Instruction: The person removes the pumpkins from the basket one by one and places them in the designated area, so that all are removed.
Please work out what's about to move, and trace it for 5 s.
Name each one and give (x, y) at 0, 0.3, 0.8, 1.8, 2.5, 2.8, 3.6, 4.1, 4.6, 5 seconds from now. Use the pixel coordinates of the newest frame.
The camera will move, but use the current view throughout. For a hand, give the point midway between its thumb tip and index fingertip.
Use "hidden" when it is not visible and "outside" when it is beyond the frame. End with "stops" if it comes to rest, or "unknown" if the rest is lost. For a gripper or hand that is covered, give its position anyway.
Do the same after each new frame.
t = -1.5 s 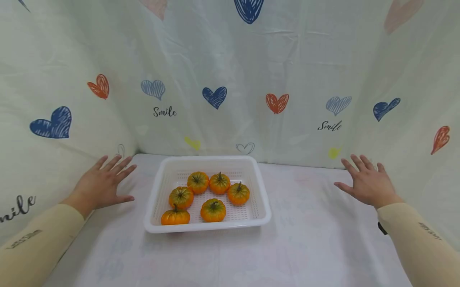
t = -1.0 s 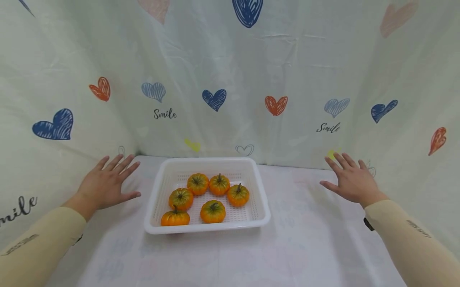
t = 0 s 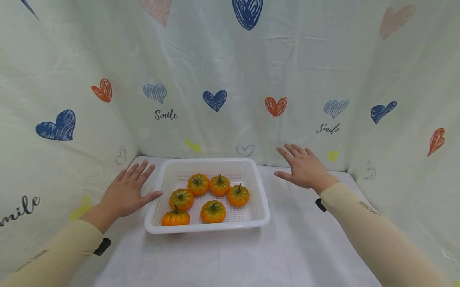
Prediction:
small orange pumpkin: (219, 185) (219, 185) (219, 185) (219, 185) (219, 186) (219, 186) (219, 186) (220, 182) (221, 176) (230, 168)
left hand: (152, 182) (158, 184) (161, 186) stops
right hand: (276, 163) (257, 162) (229, 167) (216, 176) (216, 185) (215, 187) (214, 187) (216, 182) (217, 176) (227, 168)

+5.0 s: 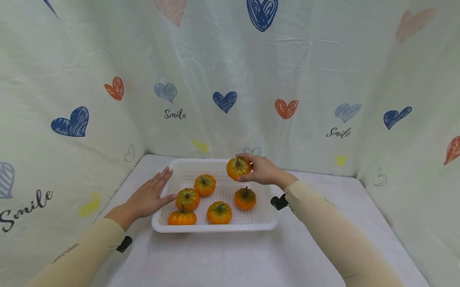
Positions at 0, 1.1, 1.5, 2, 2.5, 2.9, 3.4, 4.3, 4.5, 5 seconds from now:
small orange pumpkin: (239, 169) (286, 181) (282, 186) stops
right hand: (235, 169) (285, 180) (280, 185) stops

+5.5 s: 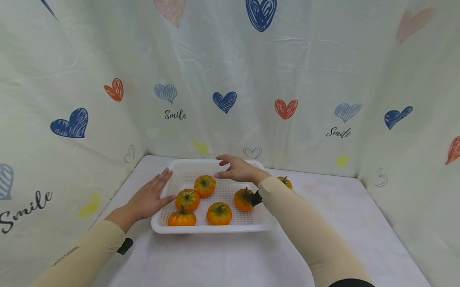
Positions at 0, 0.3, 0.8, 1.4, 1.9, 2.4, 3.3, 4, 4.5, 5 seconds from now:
small orange pumpkin: (205, 186) (205, 186) (205, 186) (207, 189) (208, 189) (209, 190) (210, 191) (212, 185) (219, 177) (222, 178)
right hand: (212, 168) (206, 175) (204, 181) (206, 185) (205, 188) (205, 190) (205, 190) (208, 184) (214, 177) (218, 177)

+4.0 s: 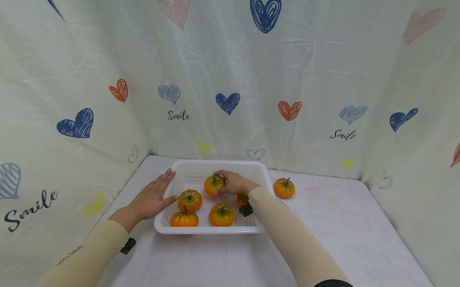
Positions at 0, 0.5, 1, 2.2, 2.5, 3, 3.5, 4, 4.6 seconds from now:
small orange pumpkin: (215, 186) (221, 178) (224, 179) (245, 178) (255, 178) (271, 180) (287, 185) (302, 190) (312, 192)
right hand: (211, 185) (217, 178) (221, 178) (243, 178) (253, 178) (269, 180) (287, 185) (301, 190) (311, 192)

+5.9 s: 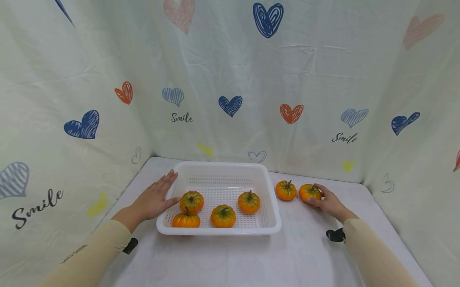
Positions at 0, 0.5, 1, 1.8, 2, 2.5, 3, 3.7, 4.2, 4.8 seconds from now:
right hand: (311, 194) (310, 192) (311, 192) (312, 193) (313, 194) (321, 192) (319, 173) (276, 158) (235, 164) (207, 178)

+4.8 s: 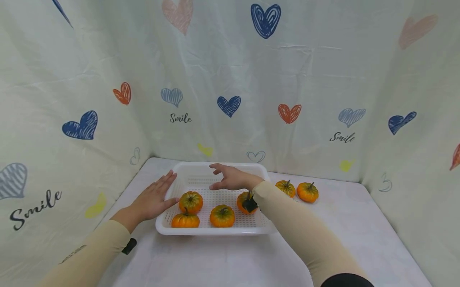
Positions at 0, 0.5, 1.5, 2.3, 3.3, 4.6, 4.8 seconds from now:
small orange pumpkin: (191, 203) (191, 203) (191, 203) (191, 202) (191, 202) (195, 195) (200, 191)
right hand: (206, 178) (196, 188) (190, 200) (188, 202) (187, 204) (191, 196) (195, 192)

